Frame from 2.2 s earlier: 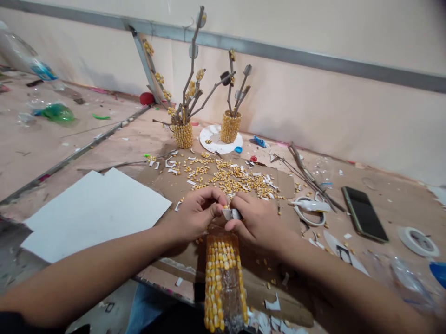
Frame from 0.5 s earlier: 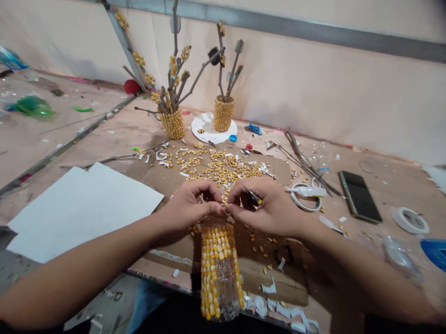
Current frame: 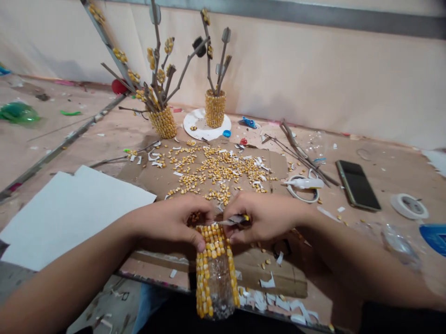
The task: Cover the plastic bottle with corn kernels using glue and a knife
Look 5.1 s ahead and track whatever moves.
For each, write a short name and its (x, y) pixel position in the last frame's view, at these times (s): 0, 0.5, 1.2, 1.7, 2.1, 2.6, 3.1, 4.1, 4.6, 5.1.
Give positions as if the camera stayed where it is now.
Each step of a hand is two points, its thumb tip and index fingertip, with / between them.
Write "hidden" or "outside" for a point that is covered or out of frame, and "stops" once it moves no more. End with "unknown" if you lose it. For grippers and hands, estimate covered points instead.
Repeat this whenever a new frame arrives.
yellow utility knife: (240, 219) (235, 217) (229, 209) (229, 212) (229, 213) (229, 212) (229, 212) (268, 164) (253, 176) (252, 175)
right hand: (234, 241)/(239, 242) (230, 240)/(231, 238) (228, 244)/(221, 216) (229, 251)/(221, 216) (227, 250)/(221, 218) (228, 250)/(221, 217) (225, 247)/(220, 219) (267, 171)/(265, 174) (257, 181)/(255, 183) (261, 181)/(254, 182)

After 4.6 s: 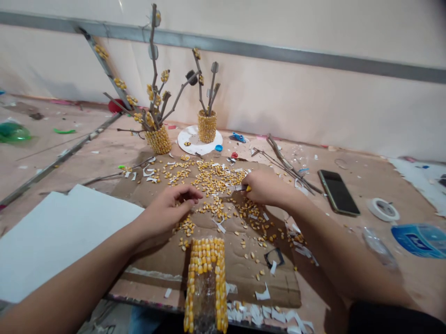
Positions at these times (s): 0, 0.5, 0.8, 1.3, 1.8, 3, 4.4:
yellow utility knife: (245, 188) (245, 187) (245, 204) (227, 243) (226, 247) (228, 240) (209, 195)
left hand: (201, 201)/(201, 202) (208, 219)/(208, 219) (210, 259)/(211, 243) (199, 268)/(194, 250) (200, 261)/(193, 249) (199, 265)/(195, 249) (172, 185)/(173, 180)
right hand: (250, 193)/(248, 195) (253, 193)/(247, 194) (234, 217)/(234, 222) (219, 254)/(220, 259) (219, 258)/(220, 261) (217, 260)/(219, 262) (214, 201)/(209, 202)

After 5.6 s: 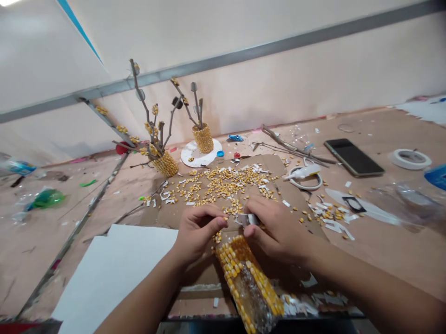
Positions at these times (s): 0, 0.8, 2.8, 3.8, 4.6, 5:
yellow utility knife: (252, 220) (240, 233) (266, 246) (260, 236) (259, 235) (265, 212)
left hand: (227, 221)/(224, 224) (232, 238)/(234, 241) (238, 281)/(247, 236) (241, 272)/(245, 227) (241, 272)/(247, 226) (240, 276)/(246, 226)
right hand: (242, 229)/(251, 227) (233, 255)/(241, 245) (250, 258)/(255, 269) (254, 254)/(254, 259) (251, 254)/(253, 252) (262, 222)/(270, 224)

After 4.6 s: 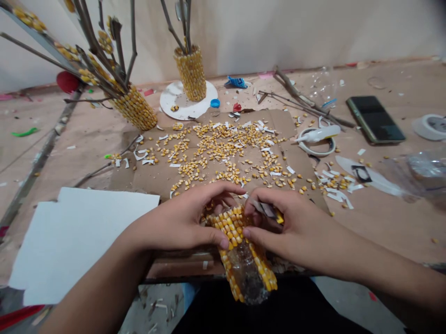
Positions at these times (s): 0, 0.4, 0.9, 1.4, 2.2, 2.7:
yellow utility knife: (275, 215) (343, 187) (388, 180) (313, 179) (286, 168) (286, 168)
glue bottle with yellow label: (321, 135) (321, 135) (321, 135) (321, 135) (311, 132) (319, 199)
left hand: (236, 250)/(245, 196) (236, 257)/(244, 196) (205, 165)/(196, 181) (208, 256)/(220, 219) (223, 243)/(226, 212) (231, 236)/(233, 202)
right hand: (248, 228)/(252, 226) (273, 193)/(280, 196) (338, 181)/(334, 180) (296, 183)/(299, 181) (313, 135)/(306, 130) (329, 164)/(304, 176)

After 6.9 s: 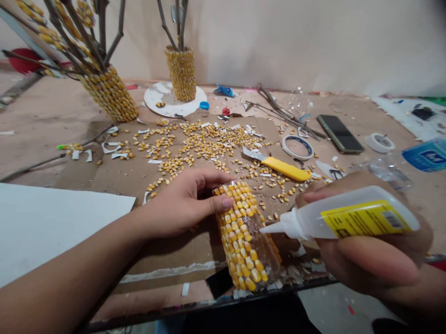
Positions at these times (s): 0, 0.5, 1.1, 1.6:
glue bottle with yellow label: (336, 202) (341, 208) (332, 207) (328, 211)

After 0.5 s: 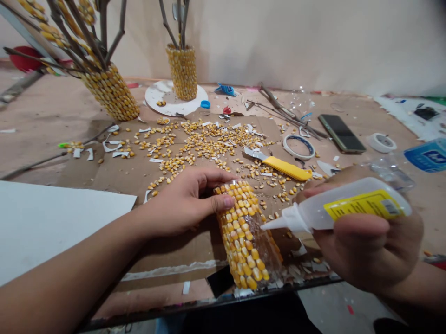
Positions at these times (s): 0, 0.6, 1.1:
glue bottle with yellow label: (345, 207) (335, 206) (332, 210)
right hand: (339, 224)/(309, 199) (321, 221)/(308, 203) (291, 213)/(303, 204)

